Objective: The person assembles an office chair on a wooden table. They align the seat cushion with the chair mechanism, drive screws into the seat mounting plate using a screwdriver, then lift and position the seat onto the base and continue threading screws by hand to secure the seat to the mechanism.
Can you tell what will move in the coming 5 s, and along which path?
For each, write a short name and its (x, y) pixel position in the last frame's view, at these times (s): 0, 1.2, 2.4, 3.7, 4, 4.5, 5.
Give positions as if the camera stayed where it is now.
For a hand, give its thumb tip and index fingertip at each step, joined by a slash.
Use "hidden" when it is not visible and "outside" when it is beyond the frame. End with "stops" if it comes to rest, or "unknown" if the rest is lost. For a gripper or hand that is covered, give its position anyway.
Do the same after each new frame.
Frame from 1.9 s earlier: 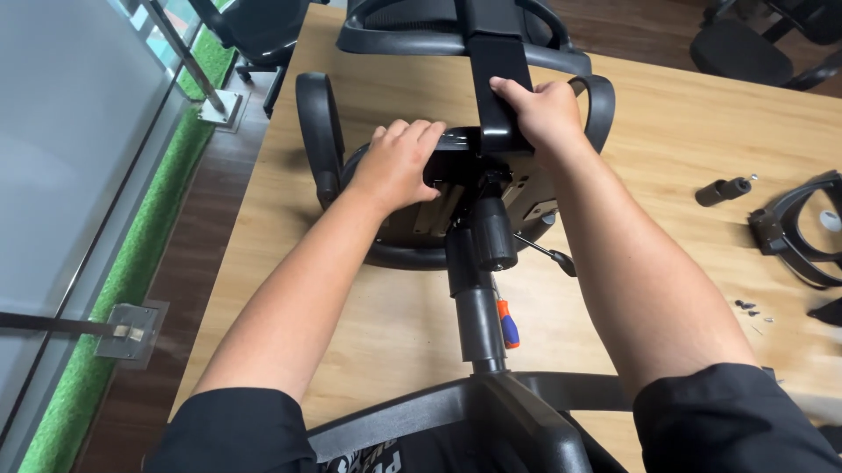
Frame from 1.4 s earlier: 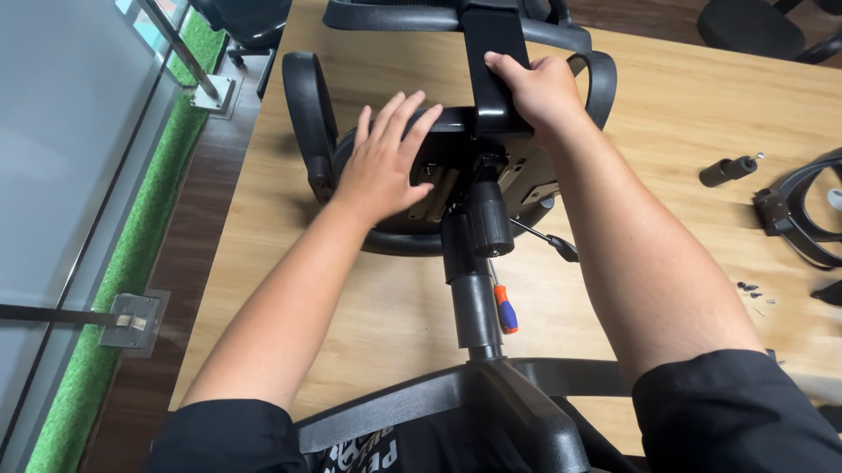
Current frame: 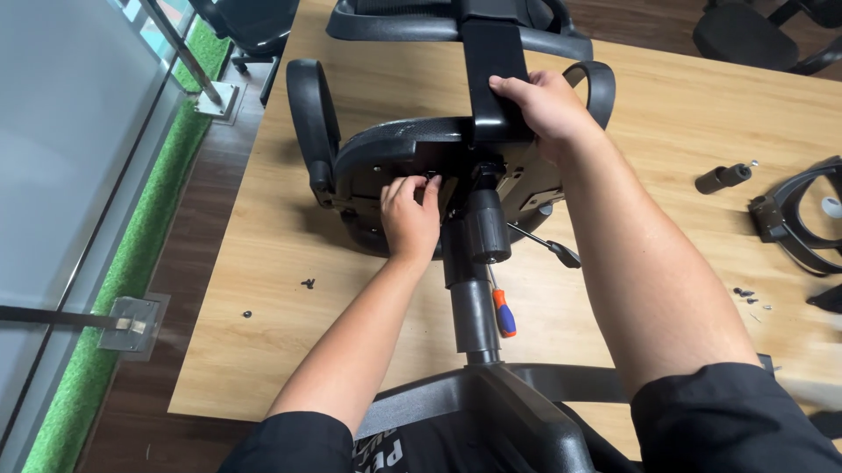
small black screw: (430, 175) hidden hidden (436, 171) (432, 168) (397, 160) hidden
left hand: (438, 178)/(427, 185) (433, 184)/(430, 126) (435, 177)/(437, 110) (442, 173)/(437, 180) (437, 168)/(436, 180) (403, 161)/(397, 161) (410, 92)/(402, 107)
right hand: (493, 82)/(493, 93) (495, 78)/(496, 89) (505, 68)/(501, 87) (504, 68)/(500, 83) (503, 67)/(500, 86) (514, 69)/(503, 89) (509, 81)/(500, 88)

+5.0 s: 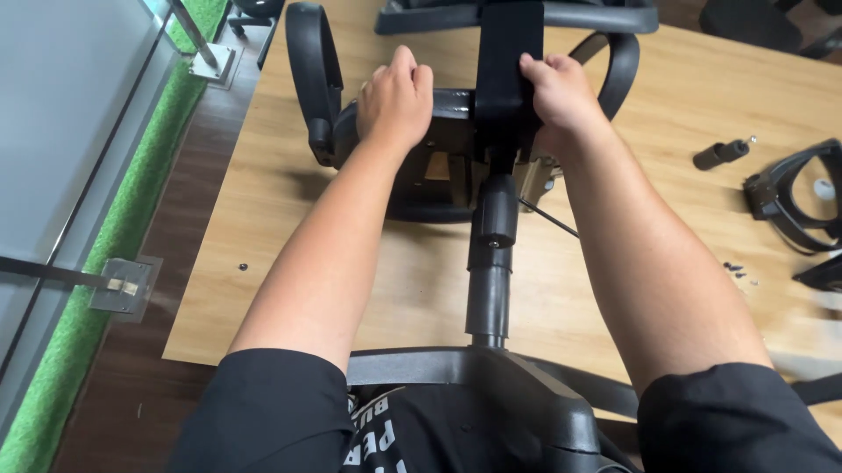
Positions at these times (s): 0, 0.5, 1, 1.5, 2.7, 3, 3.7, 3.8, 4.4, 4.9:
black chair seat with armrests: (450, 147) (439, 160) (437, 167) (436, 165) (449, 148) (451, 143) (449, 145) (449, 149) (482, 162) (468, 155)
black wheeled chair base with gas lift and mechanism: (488, 332) (479, 347) (460, 351) (465, 346) (469, 354) (461, 354) (457, 348) (461, 350) (478, 343) (467, 331)
left hand: (422, 62)/(413, 78) (421, 70)/(413, 83) (419, 87)/(412, 96) (417, 79)/(411, 94) (420, 49)/(411, 63) (419, 49)/(409, 62) (419, 48)/(409, 65) (420, 48)/(408, 67) (421, 40)/(407, 66) (414, 39)/(405, 58)
right hand: (525, 54)/(515, 62) (514, 52)/(520, 60) (492, 46)/(502, 52) (493, 54)/(501, 61) (494, 87)/(513, 66) (519, 152)/(540, 143) (440, 317)/(451, 318) (443, 314)/(454, 316) (483, 341)/(475, 318) (442, 369)/(462, 343)

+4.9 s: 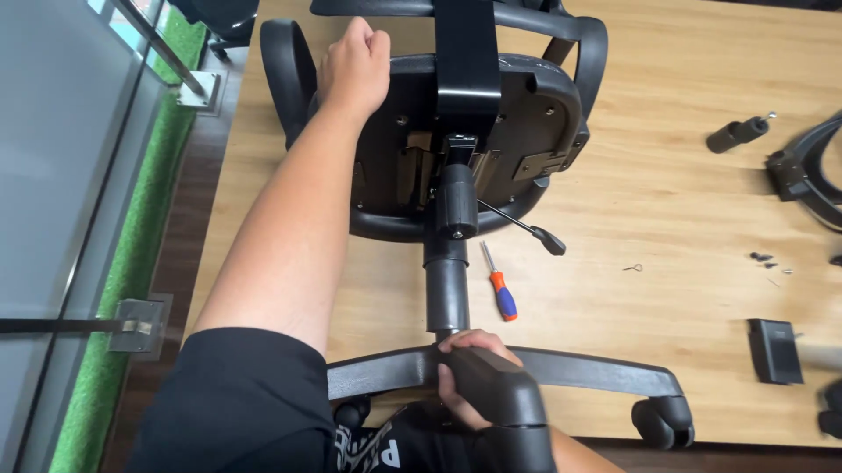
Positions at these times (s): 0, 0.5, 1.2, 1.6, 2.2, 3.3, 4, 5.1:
black chair seat with armrests: (445, 145) (452, 140) (442, 143) (448, 130) (445, 110) (457, 135) stops
black wheeled chair base with gas lift and mechanism: (451, 331) (466, 328) (477, 331) (453, 335) (461, 316) (471, 336) (476, 337) (450, 328)
left hand: (376, 30)/(372, 51) (384, 28)/(382, 48) (360, 76)/(355, 76) (351, 111)/(338, 108) (413, 140)/(403, 133) (409, 277)/(421, 295) (396, 252)/(410, 255) (221, 316)/(238, 314)
right hand: (439, 370)/(456, 342) (475, 335)/(483, 316) (500, 331)/(503, 313) (463, 352)/(477, 312) (467, 356)/(481, 319) (464, 390)/(472, 355) (453, 397)/(471, 358) (494, 409)/(468, 377)

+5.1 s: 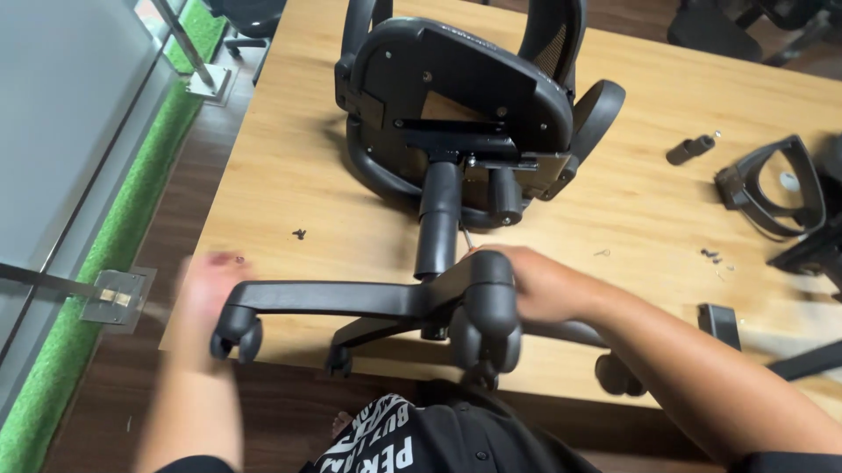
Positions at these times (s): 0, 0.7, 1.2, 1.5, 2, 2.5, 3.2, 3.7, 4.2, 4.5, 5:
black chair seat with armrests: (454, 116) (457, 112) (443, 109) (446, 106) (442, 86) (449, 79) (446, 92) (436, 101) (442, 97) (449, 103) (446, 89)
black wheeled chair base with gas lift and mechanism: (434, 279) (442, 296) (440, 308) (439, 309) (439, 302) (436, 304) (442, 303) (450, 300) (460, 301) stops
small black screw: hidden (436, 165) (423, 167) (426, 162) (430, 146) (434, 152) hidden hidden hidden hidden hidden
left hand: (217, 248)/(233, 250) (427, 166)/(433, 180) (420, 179)/(427, 190) (424, 175)/(428, 186) (426, 163)/(424, 177) (425, 166)/(425, 181) (417, 166)/(434, 177) (415, 161)/(427, 171) (415, 153)/(418, 166) (376, 163)/(374, 190) (352, 238)/(349, 246)
right hand: (477, 303)/(458, 277) (462, 74)/(482, 36) (429, 65)/(463, 45) (438, 64)/(469, 53) (470, 54)/(498, 33) (479, 54)/(508, 28) (454, 54)/(482, 33) (428, 60)/(445, 32) (417, 59)/(436, 25) (422, 60)/(437, 22) (423, 39)/(439, 3)

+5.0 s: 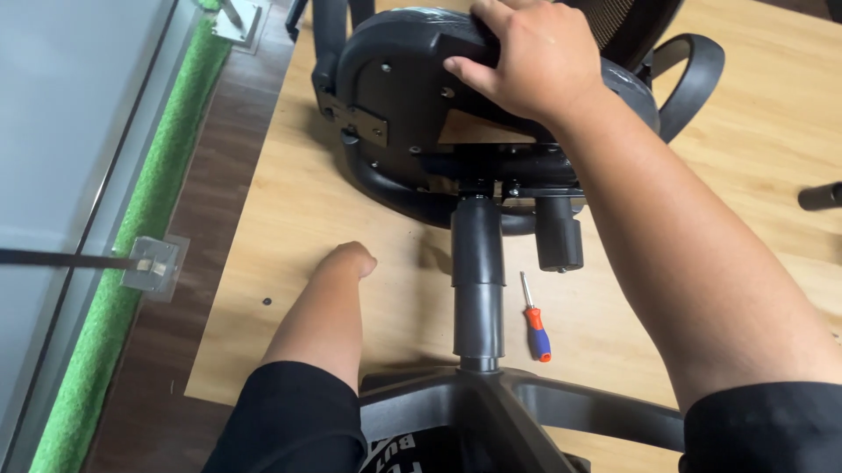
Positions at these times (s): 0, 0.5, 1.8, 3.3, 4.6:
black chair seat with armrests: (484, 118) (480, 105) (481, 98) (481, 94) (491, 105)
black wheeled chair base with gas lift and mechanism: (479, 356) (479, 356) (465, 363) (468, 369) (491, 371)
left hand: (364, 262)/(361, 268) (378, 155)/(370, 159) (535, 166)/(511, 165) (542, 165)/(513, 167) (443, 39)/outside
right hand: (455, 67)/(482, 14) (519, 55)/(537, 20) (492, 62)/(527, 14) (633, 120)/(601, 135) (628, 84)/(657, 86)

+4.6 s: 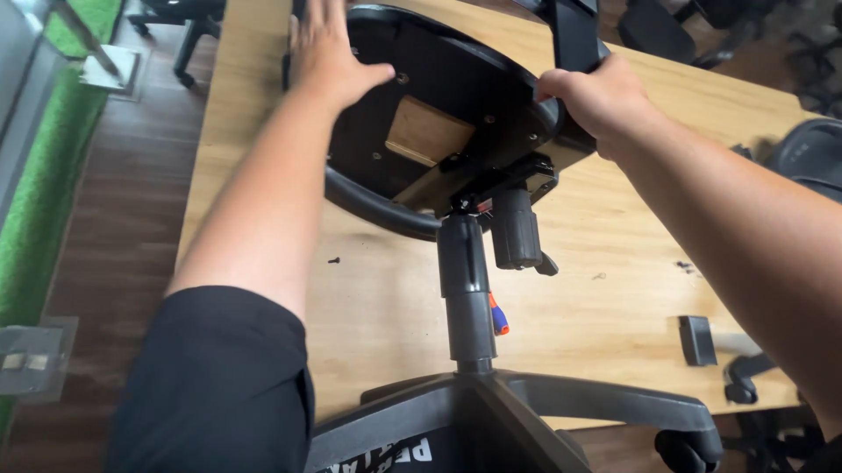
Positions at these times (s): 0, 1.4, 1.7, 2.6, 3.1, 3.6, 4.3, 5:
black chair seat with armrests: (432, 121) (425, 130) (428, 126) (445, 134) (449, 130) (462, 131) (459, 129) (462, 118)
black wheeled chair base with gas lift and mechanism: (474, 359) (443, 306) (447, 298) (460, 302) (468, 303) (475, 302) (477, 305) (476, 291)
left hand: (381, 68)/outside (432, 157)/(436, 87) (440, 142)/(436, 92) (438, 145)/(436, 89) (450, 132)/(445, 54) (427, 197)/(429, 208) (418, 209)/(411, 223) (338, 240)/(338, 236)
right hand: (544, 89)/(564, 90) (451, 41)/(480, 44) (453, 36)/(482, 43) (474, 132)/(512, 23) (476, 130)/(493, 42) (479, 129)/(500, 43) (481, 124)/(500, 52) (481, 117)/(505, 28)

